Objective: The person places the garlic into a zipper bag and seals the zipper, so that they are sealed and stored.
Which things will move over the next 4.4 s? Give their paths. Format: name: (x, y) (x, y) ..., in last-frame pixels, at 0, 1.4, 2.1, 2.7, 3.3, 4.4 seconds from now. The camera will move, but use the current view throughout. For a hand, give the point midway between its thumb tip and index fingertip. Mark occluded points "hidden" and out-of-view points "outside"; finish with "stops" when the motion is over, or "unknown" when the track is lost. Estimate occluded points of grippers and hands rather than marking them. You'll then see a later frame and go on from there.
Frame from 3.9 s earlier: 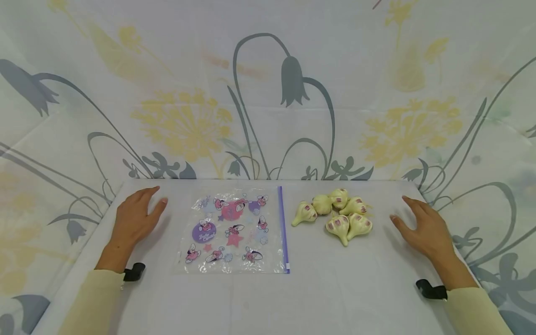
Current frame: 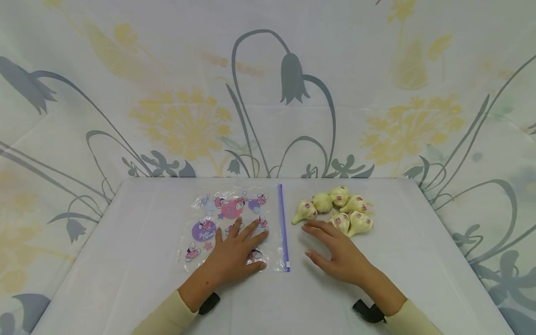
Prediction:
left hand: (269, 247) (263, 252) (262, 252) (281, 259) (281, 260) (276, 254)
right hand: (306, 240) (286, 238) stops

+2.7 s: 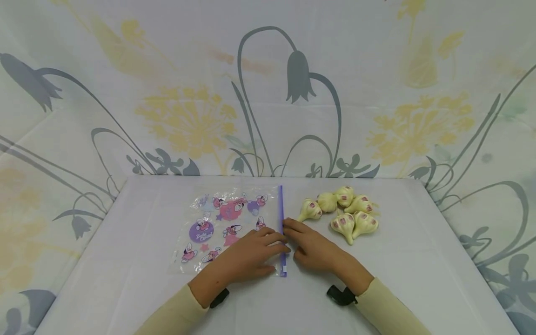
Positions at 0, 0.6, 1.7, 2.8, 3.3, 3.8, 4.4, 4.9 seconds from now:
left hand: (285, 259) (285, 260) (280, 254) (274, 262) stops

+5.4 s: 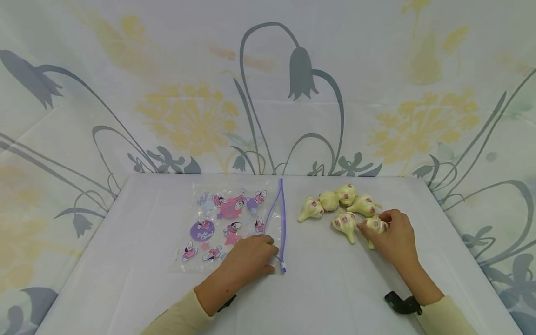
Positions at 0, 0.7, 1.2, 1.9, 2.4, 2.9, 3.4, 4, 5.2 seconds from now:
garlic bulb: (374, 227) (370, 223) (344, 222) (313, 223) (296, 224) (283, 223) (275, 216) (268, 208) (261, 201)
right hand: (372, 223) (364, 220) (339, 218) (310, 221) (294, 222) (284, 221) (278, 215) (273, 207) (282, 211)

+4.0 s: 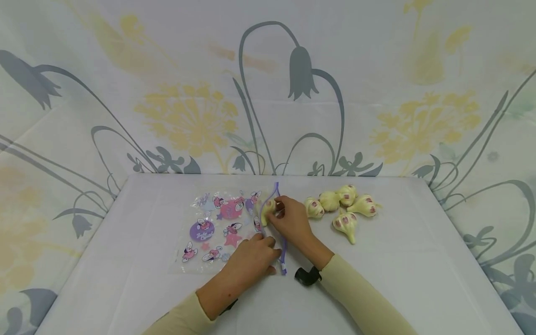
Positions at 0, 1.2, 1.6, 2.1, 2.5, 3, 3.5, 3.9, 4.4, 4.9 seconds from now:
garlic bulb: (268, 208) (258, 200) stops
garlic bulb: (345, 224) (345, 224) (345, 224) (345, 224) (344, 225) (345, 225) (342, 226) (331, 224) (315, 223) (294, 223)
right hand: (273, 207) (282, 211) (298, 215) (324, 220) (338, 221) (344, 224) (341, 225) (331, 225) (313, 224) (293, 223)

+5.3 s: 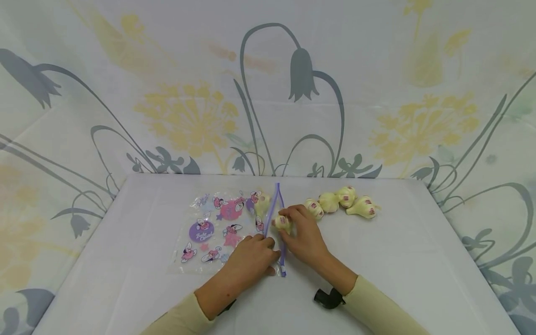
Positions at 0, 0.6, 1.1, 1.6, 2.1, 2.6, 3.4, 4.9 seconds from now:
garlic bulb: (282, 223) (273, 217) (263, 211) (262, 211) (260, 213) stops
garlic bulb: (314, 207) (314, 207) (314, 207) (314, 207) (314, 207) (313, 208) (313, 210) (299, 213)
right hand: (282, 222) (278, 216) (274, 212) (272, 213) (271, 217) (290, 212) (310, 208) (301, 214)

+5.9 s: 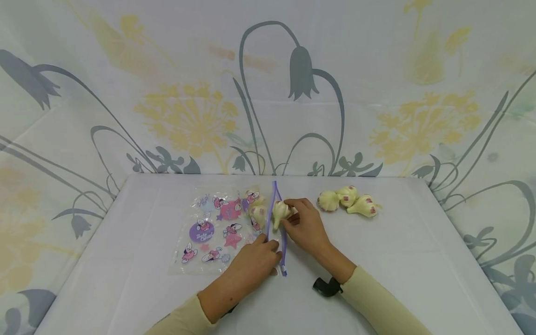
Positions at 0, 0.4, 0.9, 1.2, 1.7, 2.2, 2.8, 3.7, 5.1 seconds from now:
garlic bulb: (281, 212) (275, 212) (272, 212) (268, 208) (265, 203) stops
right hand: (285, 212) (281, 213) (275, 214) (273, 211) (277, 207) (276, 204) (274, 207) (309, 198) (318, 201)

